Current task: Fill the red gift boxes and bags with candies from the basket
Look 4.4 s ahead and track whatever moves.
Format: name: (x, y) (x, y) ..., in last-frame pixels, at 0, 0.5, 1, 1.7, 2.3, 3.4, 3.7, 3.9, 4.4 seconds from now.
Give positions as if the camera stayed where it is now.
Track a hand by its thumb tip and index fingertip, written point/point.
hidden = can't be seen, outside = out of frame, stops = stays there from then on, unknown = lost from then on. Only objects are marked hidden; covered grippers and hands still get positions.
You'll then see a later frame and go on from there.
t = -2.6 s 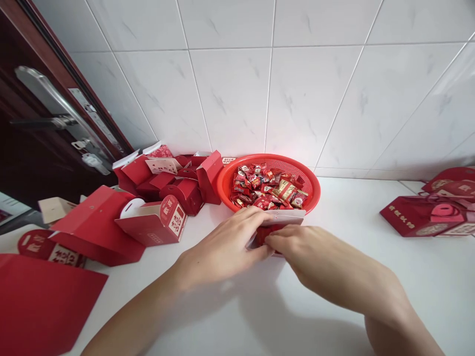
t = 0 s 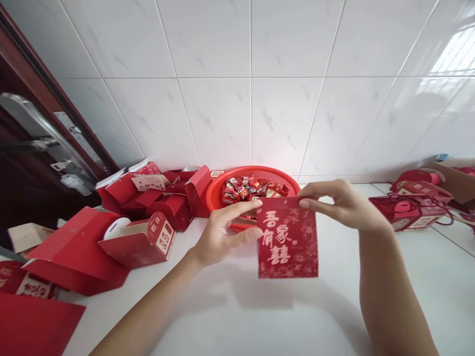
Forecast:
red floral gift bag with Chinese characters: (287, 237) (365, 209) stops
small red gift box with white interior: (140, 242) (140, 242) (140, 242) (136, 243) (236, 265) (256, 275) (253, 277) (251, 283) (250, 281)
left hand: (261, 231)/(261, 204) (263, 228)/(267, 222) (263, 231)/(267, 226) (158, 216)/(152, 223) (237, 253)/(238, 264) (249, 308)/(265, 243) (247, 318)/(254, 247) (245, 328)/(254, 252) (245, 325)/(258, 252)
right hand: (299, 203)/(298, 208) (379, 191)/(372, 197) (379, 193)/(393, 190) (269, 276)/(266, 285) (265, 292)/(262, 257) (269, 289)/(265, 266) (269, 313)/(263, 283) (269, 318)/(264, 288) (272, 315)/(260, 284)

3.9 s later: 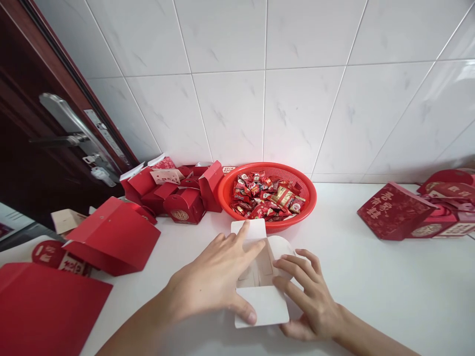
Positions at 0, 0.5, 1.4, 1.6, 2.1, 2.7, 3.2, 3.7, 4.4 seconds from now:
small red gift box with white interior: (262, 278) (261, 276) (254, 263) stops
orange-red snack packet: hidden hidden hidden hidden hidden (245, 190) (258, 186) (293, 182) (295, 192)
left hand: (255, 320)/(266, 248) (256, 318)/(269, 248) (242, 192)/(246, 192) (242, 194)/(250, 194) (246, 184)/(243, 181) (246, 201)/(248, 185) (251, 188)/(251, 168) (282, 191)/(283, 169) (254, 180)/(263, 174)
right hand: (280, 314)/(275, 284) (283, 312)/(272, 280) (283, 259)/(283, 267) (284, 258)/(283, 267) (285, 258)/(284, 268) (286, 258)/(286, 269) (293, 245)/(288, 247) (292, 185)/(295, 178) (297, 189)/(294, 185)

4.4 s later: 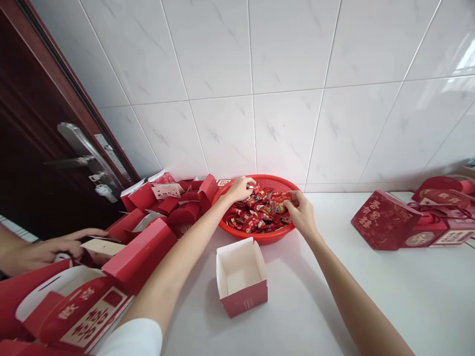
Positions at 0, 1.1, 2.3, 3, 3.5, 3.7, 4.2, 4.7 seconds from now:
orange-red snack packet: (280, 204) (271, 211) stops
bunch of red wrapped candies: hidden (262, 184) (288, 196) (287, 193) (286, 188) (283, 194) stops
left hand: (248, 193)/(257, 187) (268, 178)/(264, 182) (242, 196)/(242, 192) (270, 186)/(264, 186) (289, 188)/(284, 186) (283, 184)/(283, 183) (259, 233)/(263, 218) (250, 196)/(251, 201)
right hand: (287, 201)/(285, 196) (277, 199)/(279, 196) (285, 190)/(288, 194) (280, 194)/(284, 194) (285, 186)/(283, 191) (275, 198)/(280, 190) stops

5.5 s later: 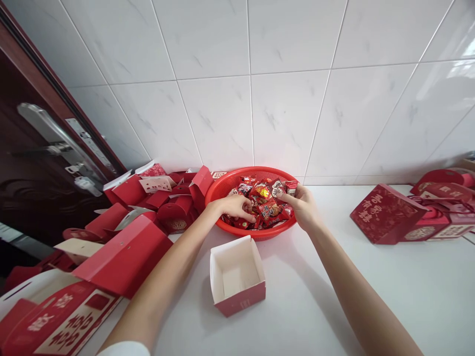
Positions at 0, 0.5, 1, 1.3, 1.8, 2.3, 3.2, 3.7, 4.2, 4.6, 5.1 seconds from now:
bunch of red wrapped candies: (284, 189) (283, 190) (279, 187) (273, 187) (273, 188) (282, 185) (286, 181) (292, 181) (293, 181) (290, 183) (294, 181)
left hand: (253, 224)/(246, 218) (247, 195)/(259, 196) (266, 192)/(263, 176) (268, 192)/(267, 181) (267, 190)/(263, 182) (257, 206)/(258, 206) (256, 194)/(252, 204) (248, 187)/(238, 170) (267, 231)/(280, 212) (270, 213)/(277, 209) (267, 189)/(257, 193)
right hand: (276, 194)/(278, 187) (274, 194)/(279, 192) (272, 190)/(275, 187) (272, 190)/(274, 188) (269, 191)/(272, 189) (276, 186)/(278, 184) (283, 183)/(284, 183) (291, 179)/(293, 182) stops

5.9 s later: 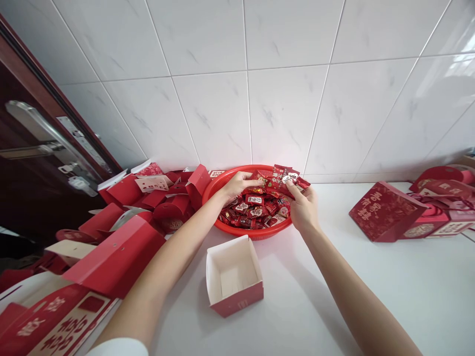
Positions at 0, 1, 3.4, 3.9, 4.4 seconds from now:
bunch of red wrapped candies: (290, 178) (271, 192) (272, 211) (275, 214) (271, 218)
red candy packet with gold print: (256, 181) (249, 198) (236, 240) (246, 283) (248, 286)
left hand: (267, 183)/(264, 184) (250, 185)/(252, 197) (239, 236)/(225, 248) (231, 275)/(235, 287) (229, 292)/(224, 296)
right hand: (287, 179)/(287, 179) (266, 193)/(270, 186) (264, 224)/(273, 213) (267, 224)/(275, 215) (265, 230)/(269, 220)

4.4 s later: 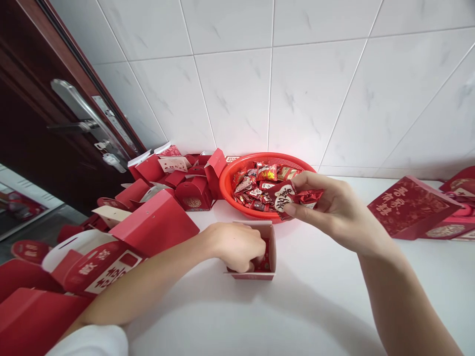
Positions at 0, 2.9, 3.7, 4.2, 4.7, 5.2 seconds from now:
small red gift box with white interior: (253, 254) (263, 265) (252, 266) (252, 266) (252, 266) (264, 269)
bunch of red wrapped candies: (292, 197) (284, 308) (288, 234) (271, 224) (247, 251) hidden
red candy packet with gold print: (262, 259) (264, 272) hidden hidden hidden hidden
left hand: (243, 263)/(241, 264) (249, 265)/(248, 275) (261, 219)/(266, 229) (269, 229)/(274, 217) (234, 247)/(228, 264) (257, 261)/(257, 265)
right hand: (285, 207)/(290, 199) (310, 325)/(292, 331) (295, 245)/(278, 237) (267, 232)/(273, 219) (279, 252)/(272, 250) (283, 293)/(287, 296)

